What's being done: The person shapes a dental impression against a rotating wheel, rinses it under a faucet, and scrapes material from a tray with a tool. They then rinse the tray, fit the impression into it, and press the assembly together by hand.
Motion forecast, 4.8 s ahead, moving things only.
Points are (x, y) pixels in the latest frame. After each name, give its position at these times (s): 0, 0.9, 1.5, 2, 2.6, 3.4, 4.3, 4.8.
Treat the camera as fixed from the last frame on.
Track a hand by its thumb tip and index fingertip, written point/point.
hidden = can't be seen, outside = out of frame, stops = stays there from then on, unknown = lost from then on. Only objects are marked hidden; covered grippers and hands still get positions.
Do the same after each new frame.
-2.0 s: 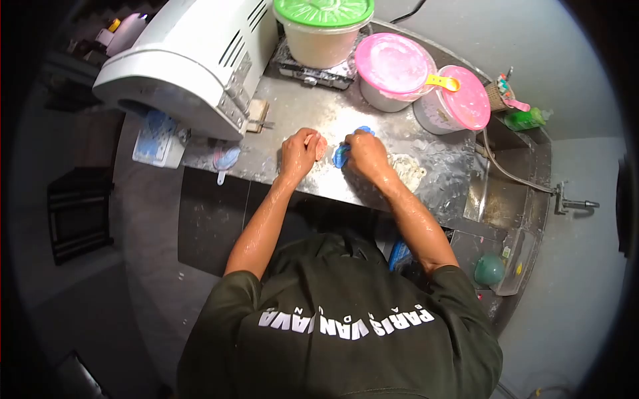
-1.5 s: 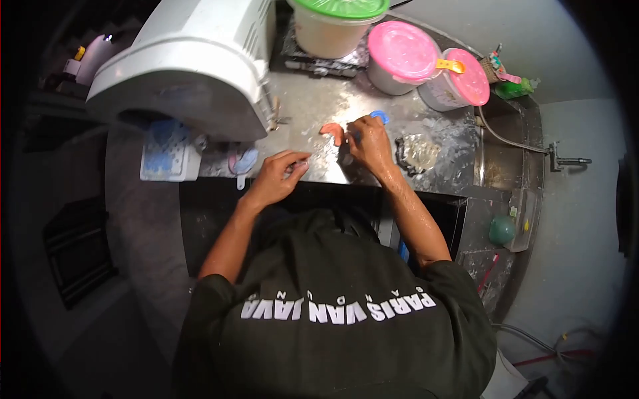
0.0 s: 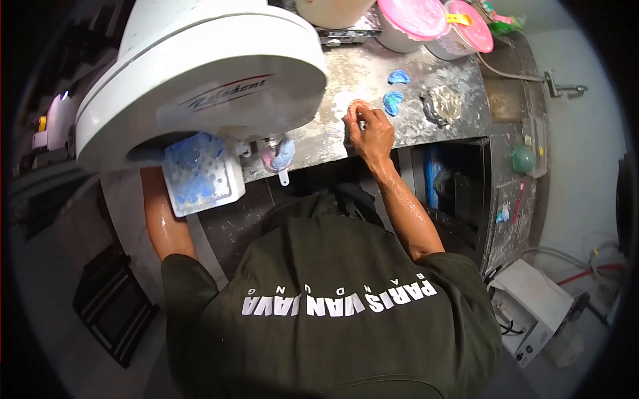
orange dental arch cast: (357, 107) (177, 169) (174, 155) (173, 154) stops
left hand: (157, 131)/(159, 132) (185, 193)/(174, 190) (181, 179)/(177, 175) (180, 178)/(177, 175) (175, 176)/(171, 168) (185, 169)/(175, 170) (174, 167)/(168, 166) (174, 165)/(165, 163)
right hand: (351, 115)/(357, 110) (200, 183)/(186, 177) (192, 173)/(175, 164) (192, 171)/(171, 163) (194, 172)/(178, 161) (212, 159)/(194, 150) (214, 165)/(192, 164) (206, 166)/(189, 160)

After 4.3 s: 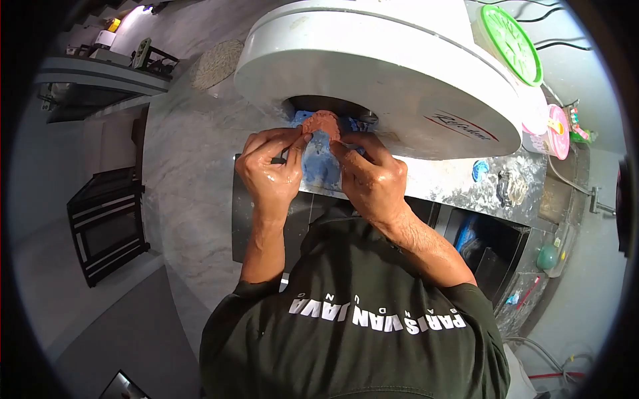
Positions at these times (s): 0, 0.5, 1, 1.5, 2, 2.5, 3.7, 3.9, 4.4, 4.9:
left hand: (304, 135)/(299, 131) (306, 134)/(298, 126) (312, 134)/(297, 133) (309, 132)/(298, 132) (309, 129)/(298, 126) (306, 126)/(296, 121) (302, 131)/(288, 138) (301, 128)/(290, 139) (306, 127)/(296, 137) (304, 123)/(294, 133)
right hand: (350, 158)/(335, 145) (341, 153)/(333, 140) (352, 152)/(340, 133) (351, 148)/(337, 135) (341, 153)/(332, 143) (330, 156)/(325, 149) (340, 152)/(333, 142) (334, 156)/(329, 144) (326, 157)/(327, 137) (327, 159)/(327, 138)

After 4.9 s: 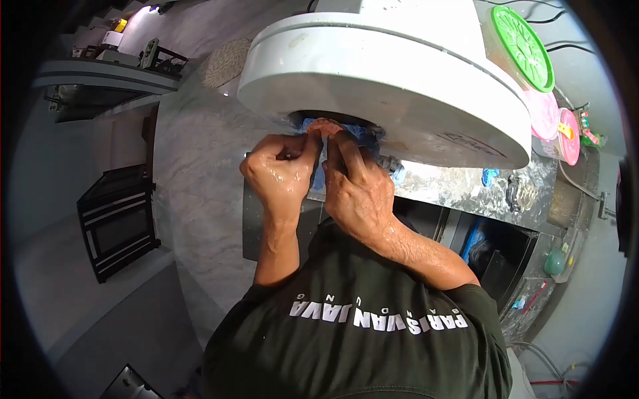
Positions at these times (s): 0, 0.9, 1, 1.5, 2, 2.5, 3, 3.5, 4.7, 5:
orange dental arch cast: (324, 127) (324, 129) (325, 129) (324, 128) (327, 127) (332, 128) (332, 130) (327, 132) (323, 145) (325, 147)
left hand: (312, 132)/(302, 142) (314, 140)/(304, 140) (314, 142)/(304, 140) (314, 137)/(306, 135) (315, 136)/(308, 131) (314, 135)/(312, 128) (313, 133)/(314, 126) (316, 141)/(309, 135) (317, 161)/(308, 161) (318, 157)/(315, 145)
right hand: (335, 168)/(335, 147) (340, 172)/(341, 144) (341, 173)/(342, 146) (341, 176)/(341, 152) (336, 180)/(340, 152) (334, 184)/(337, 156) (331, 185)/(334, 158) (337, 181)/(340, 147) (341, 181)/(333, 161) (339, 177)/(330, 152)

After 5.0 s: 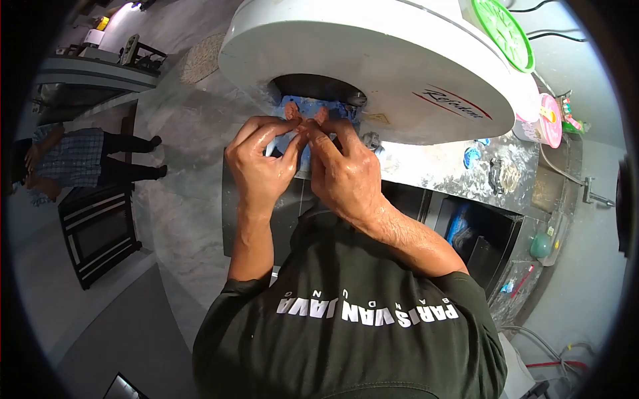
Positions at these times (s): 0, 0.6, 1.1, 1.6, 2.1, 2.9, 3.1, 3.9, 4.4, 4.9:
orange dental arch cast: (306, 120) (303, 109) (302, 110) (358, 188) (449, 143) (450, 149) stops
blue dental cast with green center: (471, 157) (471, 157) (471, 157) (471, 157) (471, 157) (400, 181) (324, 138) (307, 110) (306, 104) (304, 104)
left hand: (298, 132)/(295, 119) (297, 119)/(291, 106) (286, 122)/(287, 107) (293, 139)/(289, 127) (268, 144)/(257, 115) (273, 135)/(267, 113) (295, 137)/(290, 129) (298, 128)/(295, 119) stops
right hand: (320, 152)/(311, 126) (316, 146)/(309, 112) (309, 145)/(303, 119) (386, 203)/(384, 191) (456, 156)/(458, 151) (401, 203)/(404, 181) (331, 160)/(339, 137) (317, 137)/(311, 122) (312, 132)/(304, 120) (311, 130)/(299, 117)

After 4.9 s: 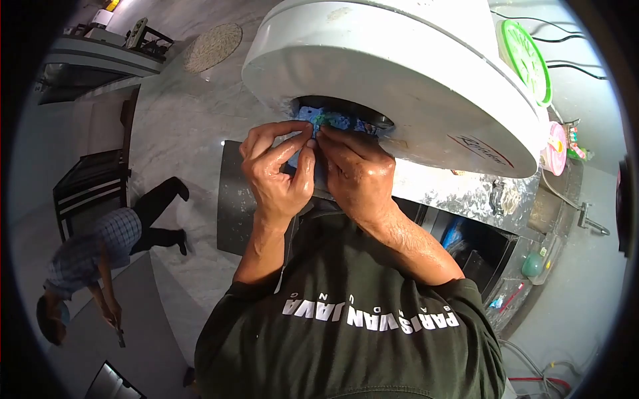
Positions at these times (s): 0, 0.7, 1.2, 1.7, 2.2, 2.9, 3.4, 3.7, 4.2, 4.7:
blue dental cast with green center: (324, 121) (322, 126) (325, 125) (324, 124) (326, 124) (323, 125) (314, 125) (310, 122) (310, 131) (313, 125)
left hand: (311, 144)/(312, 133) (320, 144)/(310, 129) (317, 140)/(309, 126) (313, 135)/(305, 125) (302, 129)/(297, 123) (306, 120)/(285, 127) (305, 119)/(282, 129) (295, 127)/(285, 124) (299, 144)/(297, 127) (294, 135)/(293, 123)
right hand: (328, 149)/(319, 135) (343, 154)/(339, 141) (345, 154)/(337, 143) (342, 156)/(334, 146) (339, 162)/(327, 149) (322, 167)/(312, 151) (332, 155)/(322, 144) (319, 157)/(308, 147) (328, 155)/(320, 149) (335, 150)/(325, 142)

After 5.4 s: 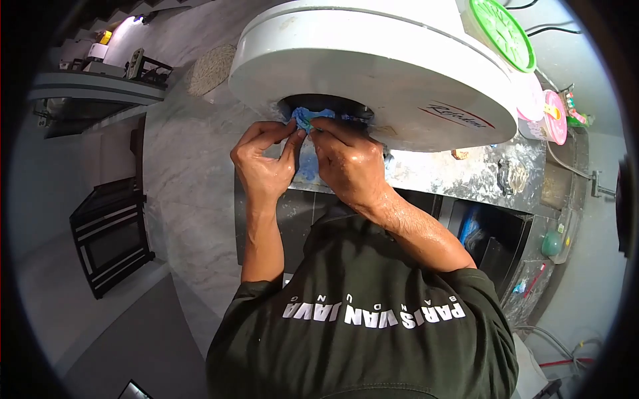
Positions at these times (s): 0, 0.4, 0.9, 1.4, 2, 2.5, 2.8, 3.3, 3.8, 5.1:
blue dental cast with green center: (310, 119) (313, 120) (458, 176) (480, 154) stops
small plain blue dental cast: hidden (500, 145) (500, 145) (496, 144) (484, 168) (332, 174) (320, 170) (317, 145) (315, 138) (311, 119)
left hand: (300, 132)/(292, 122) (292, 141)/(289, 136) (257, 164)/(269, 168) (270, 159)/(280, 165) (269, 161)/(277, 165) (325, 177)/(321, 163) (315, 163)/(307, 152) (312, 157)/(303, 150) (306, 150)/(299, 144) (314, 140)/(312, 134)
right hand: (326, 143)/(316, 137) (316, 160)/(306, 139) (461, 190)/(463, 175) (494, 150)/(498, 141) (480, 169)/(481, 163) (344, 172)/(345, 161) (342, 180)/(340, 161) (329, 160)/(326, 145) (333, 150)/(319, 135) (335, 148)/(321, 129)

